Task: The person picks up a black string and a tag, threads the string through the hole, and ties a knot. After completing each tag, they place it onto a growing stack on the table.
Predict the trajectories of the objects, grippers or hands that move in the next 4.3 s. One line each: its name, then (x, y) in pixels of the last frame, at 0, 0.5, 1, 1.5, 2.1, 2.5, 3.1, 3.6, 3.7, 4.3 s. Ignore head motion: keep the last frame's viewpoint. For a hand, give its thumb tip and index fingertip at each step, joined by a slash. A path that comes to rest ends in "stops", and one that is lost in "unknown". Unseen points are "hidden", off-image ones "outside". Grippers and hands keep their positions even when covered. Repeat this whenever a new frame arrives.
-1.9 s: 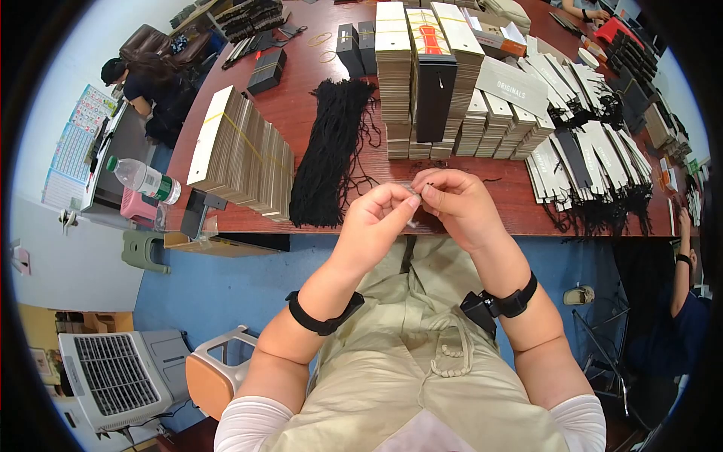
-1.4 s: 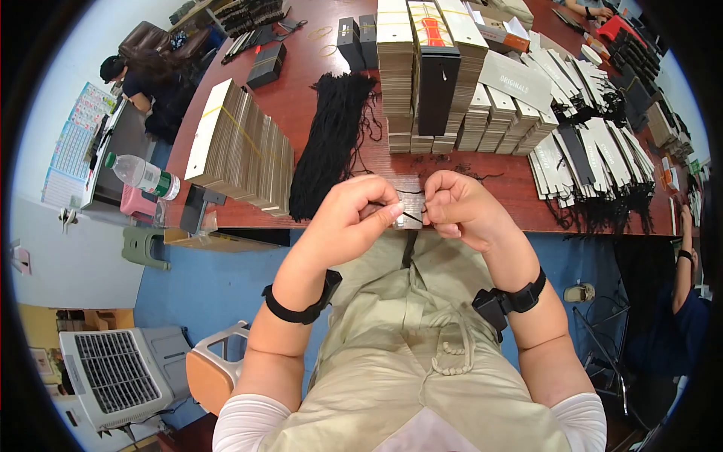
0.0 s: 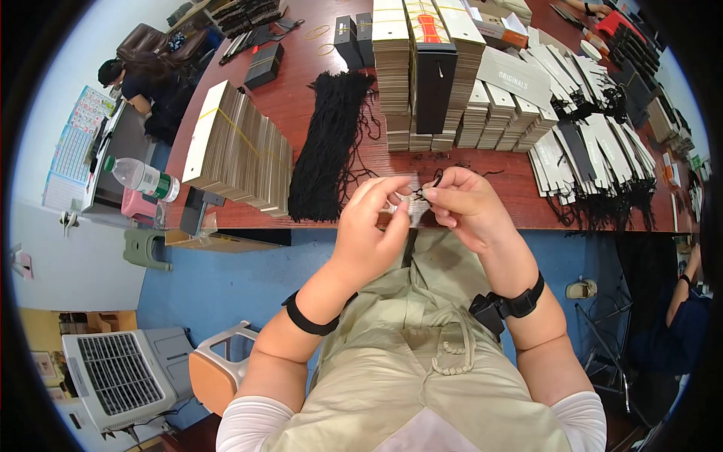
black string: (423, 192) (421, 194) (420, 194) (419, 195) (417, 196) (414, 201) (417, 207) (417, 209) (418, 210) (436, 199)
left hand: (408, 204)/(409, 187) (413, 205)/(416, 201) (410, 206)/(410, 205) (404, 192)/(411, 197) (405, 193)/(413, 199) (403, 192)/(409, 195) (408, 203)/(413, 206) (404, 208)/(404, 212) (401, 207)/(400, 214) (425, 199)/(431, 216)
right hand: (431, 189)/(442, 190) (430, 194)/(442, 192) (427, 198)/(434, 196) (426, 198)/(433, 197) (427, 191)/(434, 191) (435, 199)/(431, 189) (430, 211)/(429, 208) (433, 209)/(432, 207) (439, 210)/(439, 209) (457, 192)/(457, 188)

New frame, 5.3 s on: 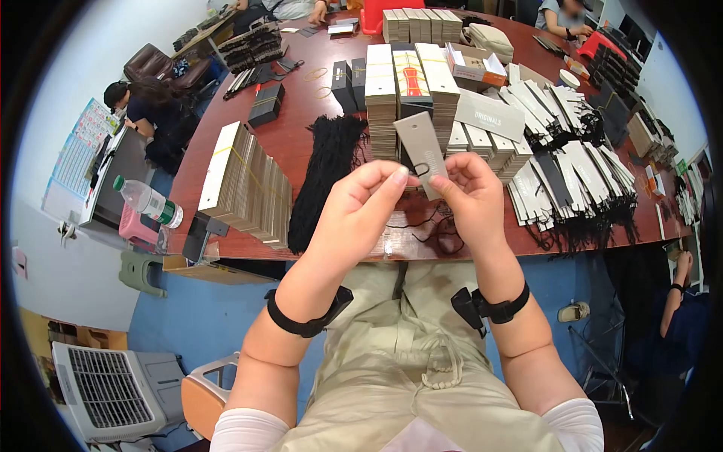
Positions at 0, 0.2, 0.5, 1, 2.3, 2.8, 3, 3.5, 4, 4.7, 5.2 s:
black string: (419, 169) (422, 135) (414, 128) (404, 133) (401, 164) (408, 168) (425, 143) (434, 189) (415, 195) (391, 228) (500, 234)
grey paper tag: (423, 154) (426, 162) (420, 150) (421, 134) (407, 163) (424, 178) (409, 182) (401, 208) (393, 227) (388, 235) (409, 235)
black paper tag: hidden hidden hidden (414, 106) (416, 163) (429, 177) (414, 181) (407, 207) hidden hidden hidden
left hand: (401, 172)/(415, 182) (405, 139)/(419, 150) (400, 131)/(413, 139) (391, 141)/(395, 164) (394, 170)/(404, 170) (387, 182)/(396, 184) (377, 188)/(385, 180) (369, 200)/(374, 190) (402, 248)/(400, 200) (387, 252)/(385, 210) (409, 247)/(418, 203)
right hand: (433, 178)/(440, 168) (432, 181)/(440, 172) (425, 175)/(434, 168) (412, 148)/(436, 130) (421, 168)/(414, 152) (429, 133)/(427, 141) (458, 123)/(447, 125) (432, 176)/(413, 148) (405, 199)/(400, 198) (409, 221)/(424, 234) (416, 231)/(423, 231)

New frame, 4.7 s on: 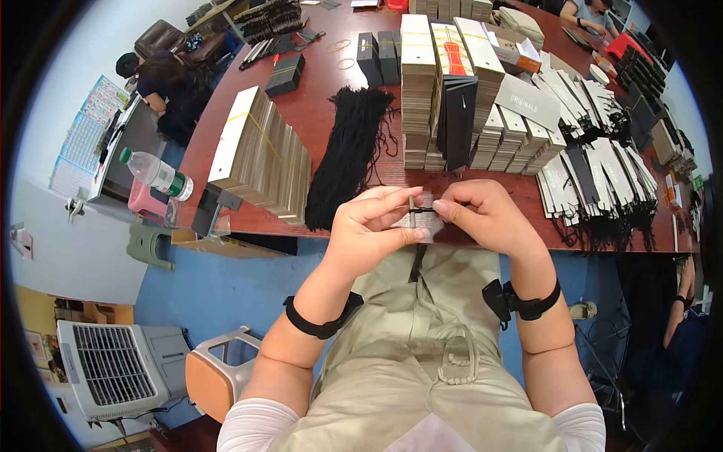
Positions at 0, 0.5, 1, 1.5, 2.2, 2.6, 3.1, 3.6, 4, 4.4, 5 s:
black string: (421, 209) (531, 225) (594, 238) hidden hidden hidden hidden hidden hidden hidden hidden
grey paper tag: (421, 218) (449, 219) (584, 189) (584, 181) (584, 181) hidden hidden hidden hidden hidden hidden
black string: (476, 222) (476, 222) (476, 222) (468, 217) hidden hidden (458, 213) (461, 223) (455, 219) (460, 225) (446, 209)
left hand: (416, 235)/(417, 190) (441, 232)/(457, 185) (451, 229)/(448, 218) (444, 226)/(443, 222) (322, 192)/(323, 166) (373, 192)/(386, 185) (448, 220)/(455, 215) (448, 229)/(443, 194) (450, 231)/(443, 199) (451, 224)/(449, 210) (435, 212)/(437, 211)
right hand: (442, 204)/(456, 219) (452, 215)/(457, 216) (603, 219)/(598, 226) (464, 241)/(472, 211) (565, 194)/(558, 170) (537, 192)/(527, 195) (453, 236)/(458, 234) (461, 227)/(456, 216) (459, 221)/(454, 219) (462, 211)/(458, 210) (468, 205)/(470, 202)

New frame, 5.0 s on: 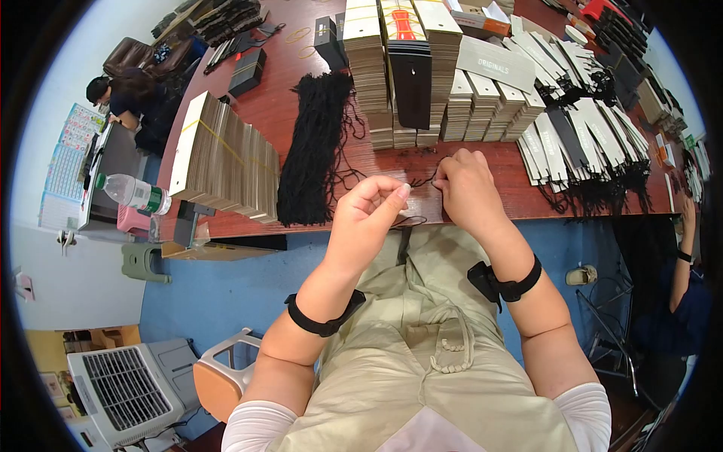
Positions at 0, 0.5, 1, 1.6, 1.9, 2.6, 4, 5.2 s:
black string: (416, 188) (412, 187) (414, 187) (412, 189) (412, 196) (409, 212) (411, 196) (404, 195)
left hand: (404, 192)/(406, 191) (398, 189)/(401, 187) (405, 196)/(407, 192) (401, 194)/(404, 196) (406, 200)/(408, 202) (407, 202)/(409, 199) (392, 206)/(395, 192) (392, 189)/(397, 193)
right hand: (445, 180)/(446, 176) (434, 178)/(429, 172) (432, 175)/(424, 175) (421, 191)/(409, 180) (417, 193)/(409, 185) (404, 222)/(407, 217) (419, 196)/(428, 193) (418, 198)/(425, 193)

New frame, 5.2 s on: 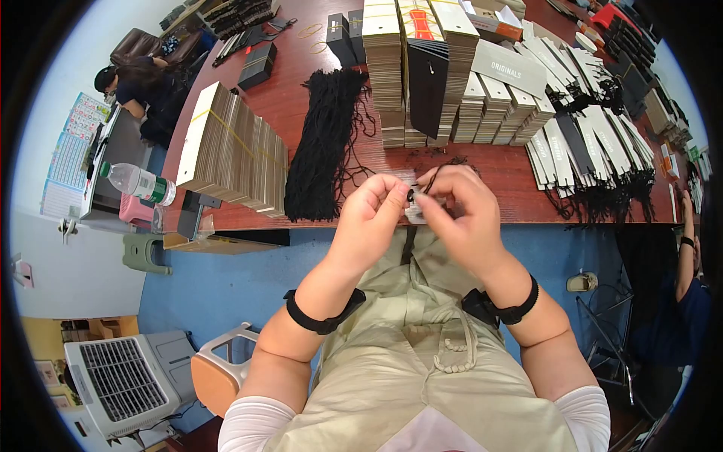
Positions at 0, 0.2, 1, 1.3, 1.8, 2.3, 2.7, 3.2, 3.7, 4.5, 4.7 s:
black string: (416, 193) (409, 197) (416, 204) (418, 205) (430, 222) (433, 195) (414, 181) (434, 106) (419, 88) (415, 89) (412, 91)
grey paper tag: (509, 68) (509, 68) (509, 68) (509, 68) (509, 68) (503, 62) (526, 48) (435, 111) (432, 91) (432, 80) (436, 87)
black paper tag: (427, 93) (427, 93) (427, 93) (427, 93) (427, 93) (427, 93) (427, 93) (427, 93) (427, 93) (441, 69) (445, 77)
left hand: (404, 187)/(408, 191) (399, 187)/(402, 192) (402, 191)/(408, 202) (410, 202)/(411, 211) (400, 209)/(402, 204) (421, 201)/(424, 209) (403, 188)/(404, 197) (414, 127)/(422, 131) (407, 99)/(416, 115) (398, 108)/(407, 123) (397, 110)/(405, 124)
right hand: (429, 197)/(436, 193) (444, 187)/(444, 177) (429, 205)/(427, 200) (428, 208)/(425, 204) (450, 217)/(448, 210) (519, 79)/(522, 62) (543, 73)/(548, 71) (446, 132)/(457, 128) (432, 112)/(460, 91) (446, 103)/(465, 90) (456, 116)/(470, 112)

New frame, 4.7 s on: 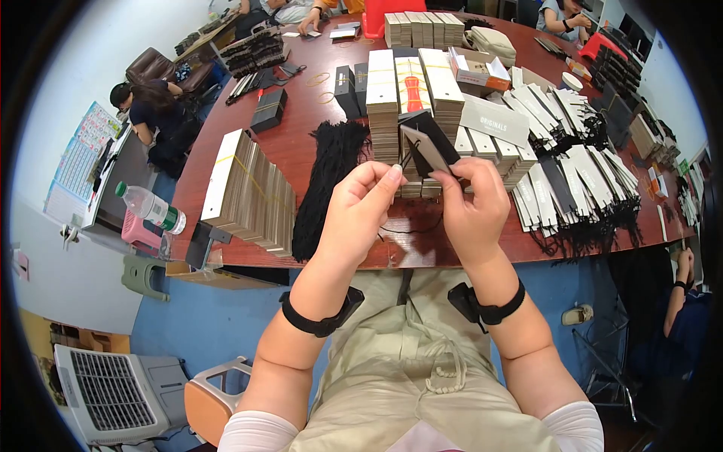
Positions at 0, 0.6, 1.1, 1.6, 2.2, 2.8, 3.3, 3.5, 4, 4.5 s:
black string: (408, 155) (403, 191) (388, 234) (391, 233) (394, 241) (368, 246) (392, 246) (385, 241) (387, 238) (401, 222)
grey paper tag: (427, 153) (407, 202) (393, 238) (395, 231) (399, 235) (404, 223) (427, 227) (417, 230) (425, 223) (431, 179)
black paper tag: (435, 141) (419, 184) (407, 225) (410, 214) (420, 214) (410, 237) (435, 202) hidden hidden hidden
left hand: (395, 171)/(401, 182) (390, 185)/(395, 188) (393, 250)/(377, 228) (396, 247)/(381, 226) (399, 250)/(388, 227) (365, 238)/(363, 239) (391, 246)/(392, 233) (378, 232)/(384, 223) (372, 224)/(379, 217) (386, 222)/(393, 231)
right hand: (444, 174)/(455, 171) (425, 194)/(412, 168) (437, 230)/(438, 218) (409, 234)/(422, 208) (419, 231)/(418, 224) (413, 228)/(416, 219) (421, 226)/(415, 212) (412, 232)/(407, 225) (405, 246)/(408, 214) (410, 204)/(416, 183)

